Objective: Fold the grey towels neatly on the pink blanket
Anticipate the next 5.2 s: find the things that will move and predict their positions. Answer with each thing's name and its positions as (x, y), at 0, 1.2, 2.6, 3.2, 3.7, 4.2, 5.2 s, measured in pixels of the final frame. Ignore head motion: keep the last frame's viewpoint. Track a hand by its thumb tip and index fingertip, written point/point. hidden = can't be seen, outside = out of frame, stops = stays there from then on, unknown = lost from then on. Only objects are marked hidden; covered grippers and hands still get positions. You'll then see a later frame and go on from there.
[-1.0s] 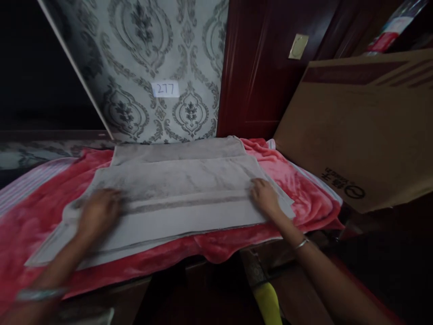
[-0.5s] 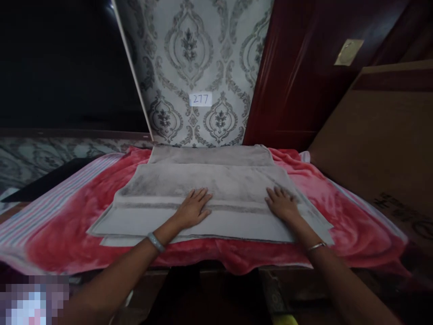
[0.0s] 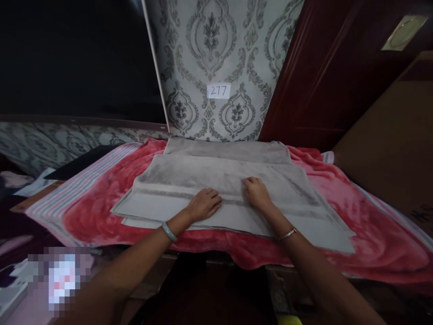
left hand: (221, 205)/(220, 203) (159, 201)/(159, 199) (154, 203)/(154, 192) (152, 195)/(151, 188) (251, 196)/(257, 194) (289, 199)/(295, 195) (298, 163)/(292, 163)
right hand: (243, 190)/(235, 183) (208, 189)/(202, 188) (163, 169)/(164, 163) (216, 177)/(215, 169) (291, 202)/(286, 197) (326, 208)/(322, 204) (309, 208)/(306, 208)

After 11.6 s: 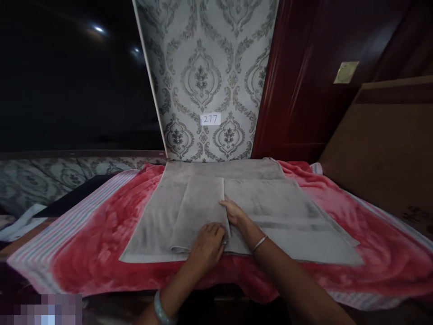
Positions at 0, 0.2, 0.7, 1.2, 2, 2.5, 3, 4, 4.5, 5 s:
left hand: (220, 243)/(226, 238) (216, 235)/(227, 226) (249, 241)/(255, 237) (265, 243)/(269, 239) (202, 226)/(200, 213) (201, 222)/(201, 210) (202, 215)/(202, 205) (224, 218)/(225, 203) (219, 184)/(221, 181) (221, 187)/(220, 181)
right hand: (216, 203)/(212, 199) (216, 198)/(213, 191) (249, 205)/(244, 195) (257, 203)/(253, 195) (260, 214)/(261, 199) (251, 196)/(248, 187) (246, 193)/(245, 185) (228, 190)/(228, 183) (213, 202)/(210, 191) (226, 256)/(214, 233)

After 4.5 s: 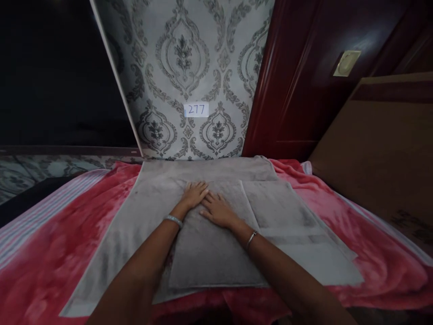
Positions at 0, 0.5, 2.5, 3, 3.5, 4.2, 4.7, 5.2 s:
grey towel with stripe band: (237, 227) (237, 227) (238, 235) (218, 218) (208, 232) (207, 235) (193, 228) (188, 230)
left hand: (206, 188)/(208, 184) (208, 192)/(208, 184) (197, 208)/(196, 206) unknown
right hand: (199, 212)/(195, 198) (214, 293)/(199, 259) (235, 297)/(226, 261) (285, 235)/(277, 217) (284, 233)/(282, 220) (276, 217)/(269, 213) (165, 239)/(160, 223) (152, 262)/(151, 236)

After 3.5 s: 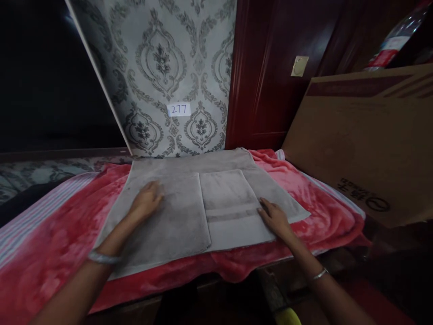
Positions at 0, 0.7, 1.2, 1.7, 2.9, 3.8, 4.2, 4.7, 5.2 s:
grey towel with stripe band: (196, 212) (195, 213) (182, 207) (178, 209) (176, 215) stops
left hand: (181, 188)/(175, 176) (209, 211)/(208, 195) (160, 187)/(167, 191) (165, 194)/(168, 191) (180, 197)/(180, 186) (185, 191)/(183, 180) (186, 190)/(184, 181) (180, 186)/(176, 179) (178, 186)/(174, 178)
right hand: (259, 208)/(258, 199) (247, 191)/(243, 190) (160, 221)/(154, 210) (149, 239)/(147, 221) (163, 243)/(160, 223) (167, 248)/(160, 226) (182, 189)/(180, 180) (188, 187)/(192, 179) (201, 188)/(203, 182)

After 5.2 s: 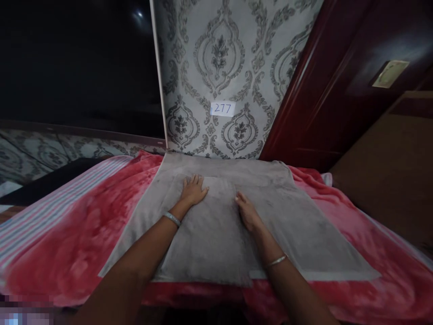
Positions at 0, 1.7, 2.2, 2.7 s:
grey towel with stripe band: (210, 226) (218, 190) (224, 229) (225, 230)
right hand: (233, 197)/(233, 189) (270, 204)/(243, 203) (263, 225)/(256, 227) (259, 223)/(255, 218)

